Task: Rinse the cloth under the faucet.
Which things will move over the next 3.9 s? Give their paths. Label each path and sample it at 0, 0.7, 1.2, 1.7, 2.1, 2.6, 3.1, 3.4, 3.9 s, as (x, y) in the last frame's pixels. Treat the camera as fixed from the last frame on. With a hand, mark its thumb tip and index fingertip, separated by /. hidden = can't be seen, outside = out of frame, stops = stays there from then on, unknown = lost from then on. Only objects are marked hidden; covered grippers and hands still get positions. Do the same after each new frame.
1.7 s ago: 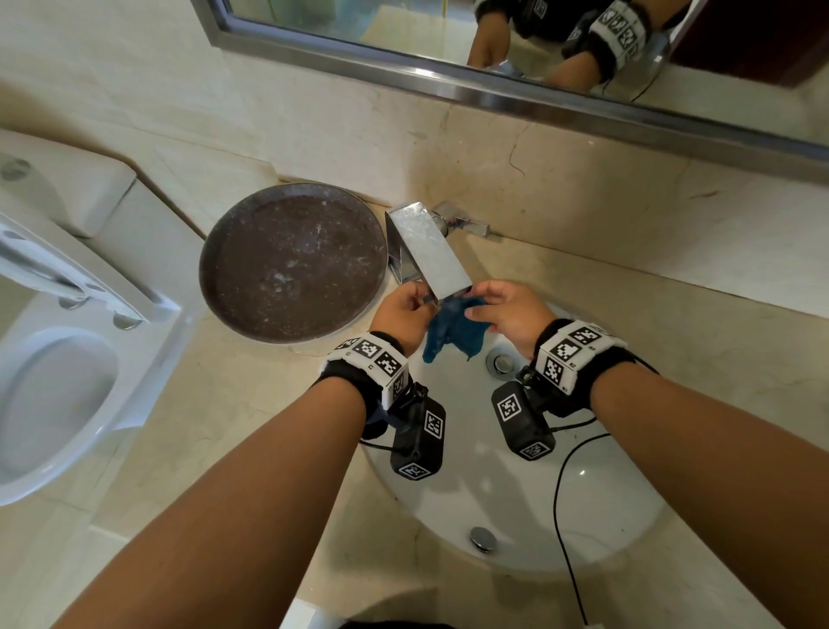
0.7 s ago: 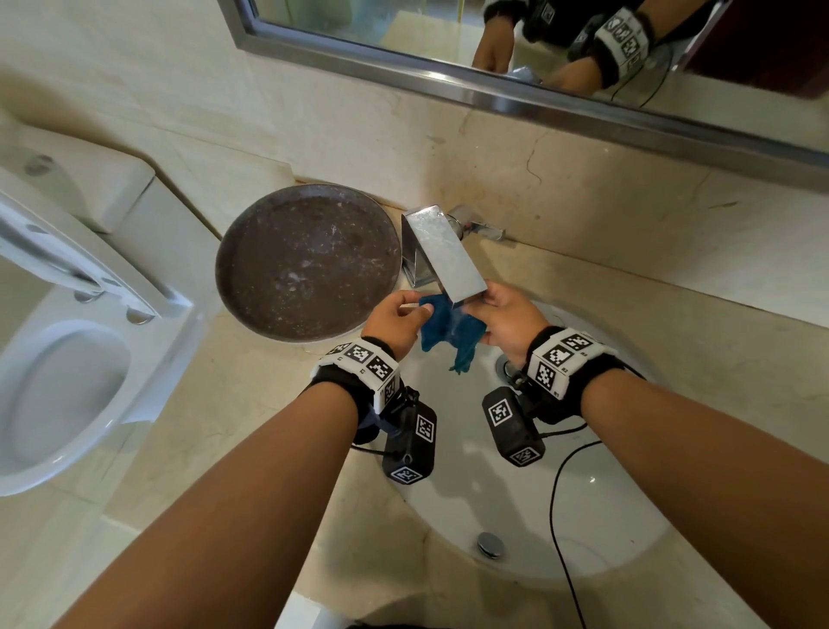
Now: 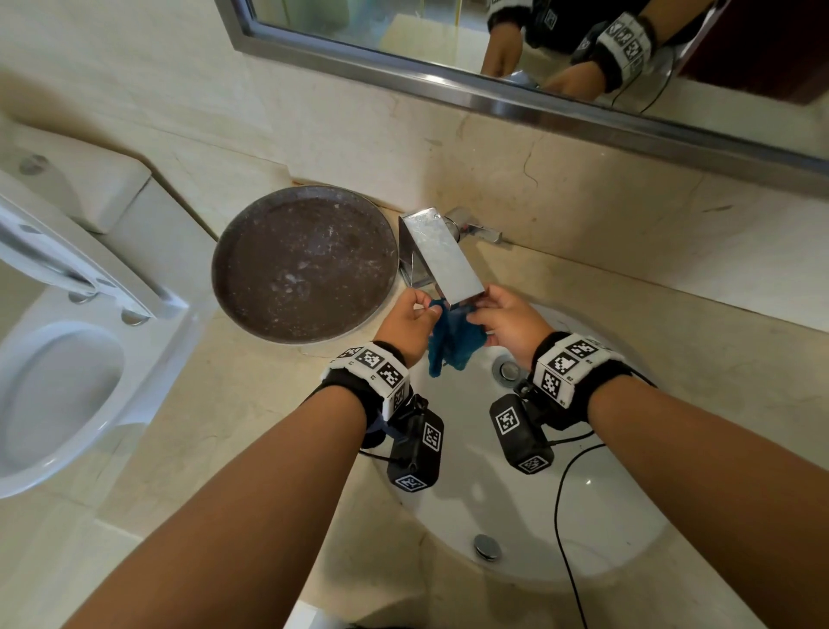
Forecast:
right hand: (468, 314)/(457, 299) (465, 316)/(455, 315) (472, 302)/(459, 307) stops

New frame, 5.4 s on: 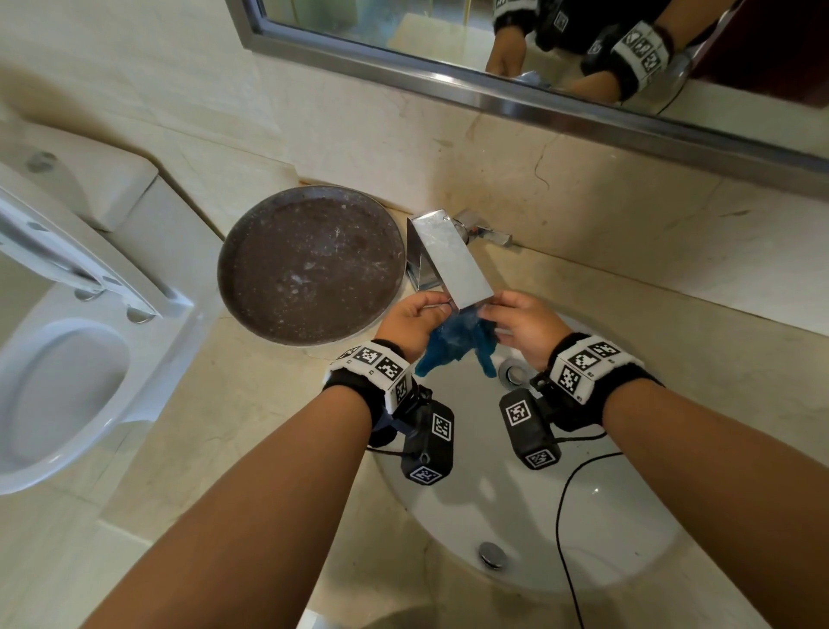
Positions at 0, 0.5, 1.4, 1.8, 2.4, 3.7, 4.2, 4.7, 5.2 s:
blue cloth: (459, 338) (462, 336) (450, 346) (451, 335) (457, 336) (452, 335) (459, 334) (447, 332) (442, 331)
left hand: (444, 308)/(455, 306) (444, 317)/(456, 302) (438, 309)/(447, 304) (438, 306)/(446, 303) (444, 311)/(453, 309) (440, 306)/(449, 305) (438, 304)/(449, 304) (430, 302)/(441, 303) (427, 300)/(438, 299)

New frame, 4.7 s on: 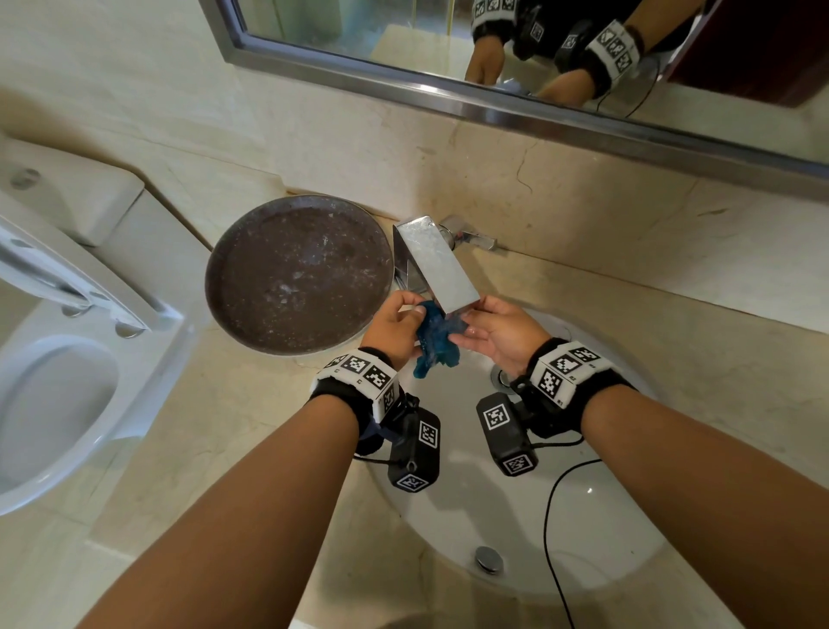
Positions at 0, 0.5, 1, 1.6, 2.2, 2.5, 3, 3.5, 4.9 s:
right hand: (458, 313)/(452, 304) (454, 318)/(448, 309) (460, 320)/(458, 312) (457, 318)/(453, 317) (458, 312)/(453, 311) (461, 306)/(459, 303) (473, 301)/(470, 299) (476, 301)/(472, 302) (468, 301)/(457, 298)

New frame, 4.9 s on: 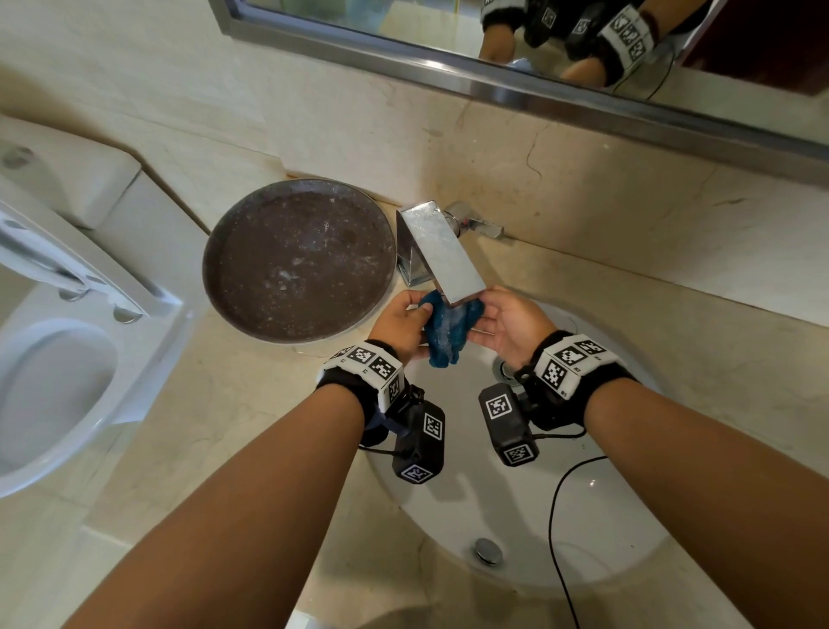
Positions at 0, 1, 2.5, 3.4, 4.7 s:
right hand: (473, 290)/(461, 287) (473, 303)/(459, 295) (467, 307)/(452, 292) (479, 299)/(467, 291) (472, 306)/(459, 295)

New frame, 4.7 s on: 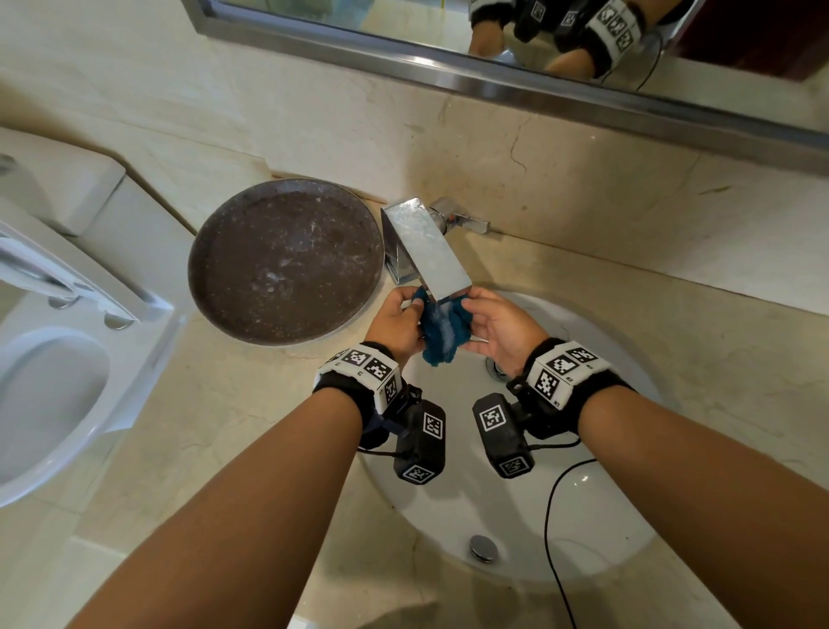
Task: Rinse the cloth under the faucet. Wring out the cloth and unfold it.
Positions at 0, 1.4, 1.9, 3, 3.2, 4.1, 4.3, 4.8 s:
blue cloth: (443, 326) (426, 323) (440, 328) (449, 327) (444, 328) (485, 355) (505, 365) (502, 351)
left hand: (418, 303)/(430, 297) (401, 301)/(415, 300) (433, 304)/(437, 295) (438, 315)/(442, 296) (439, 313)/(439, 297) (491, 316)/(496, 322) (516, 342)/(510, 339) (553, 338)/(545, 311)
right hand: (461, 302)/(447, 291) (455, 298)/(444, 290) (460, 294)/(449, 288) (484, 229)/(477, 215) (484, 229)/(478, 215) (487, 325)/(471, 320) (507, 370)/(472, 362) (473, 376)/(467, 353)

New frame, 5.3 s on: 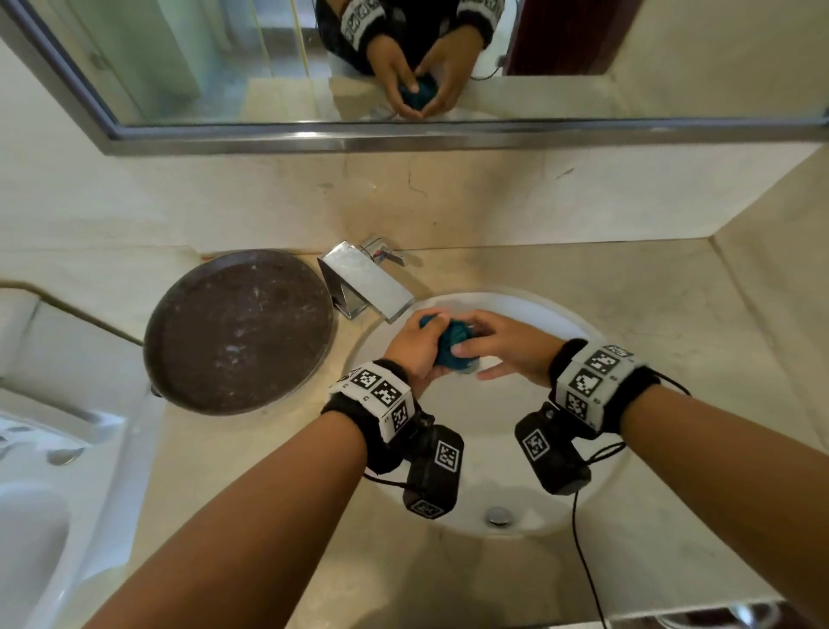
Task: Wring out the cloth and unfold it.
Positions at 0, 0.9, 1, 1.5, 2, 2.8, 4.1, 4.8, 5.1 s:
left hand: (445, 313)/(451, 311) (469, 306)/(483, 299) (463, 307)/(479, 299) (449, 316)/(465, 305) (450, 307)/(454, 285) (474, 307)/(497, 299) (428, 306)/(450, 316) (446, 306)/(453, 310) (442, 312)/(459, 318)
right hand: (450, 351)/(442, 331) (444, 370)/(437, 335) (442, 369)/(442, 331) (438, 368)/(451, 338) (455, 333)/(443, 335) (440, 362)/(433, 350) (435, 367)/(436, 361) (438, 343)/(426, 346) (436, 368)/(431, 342)

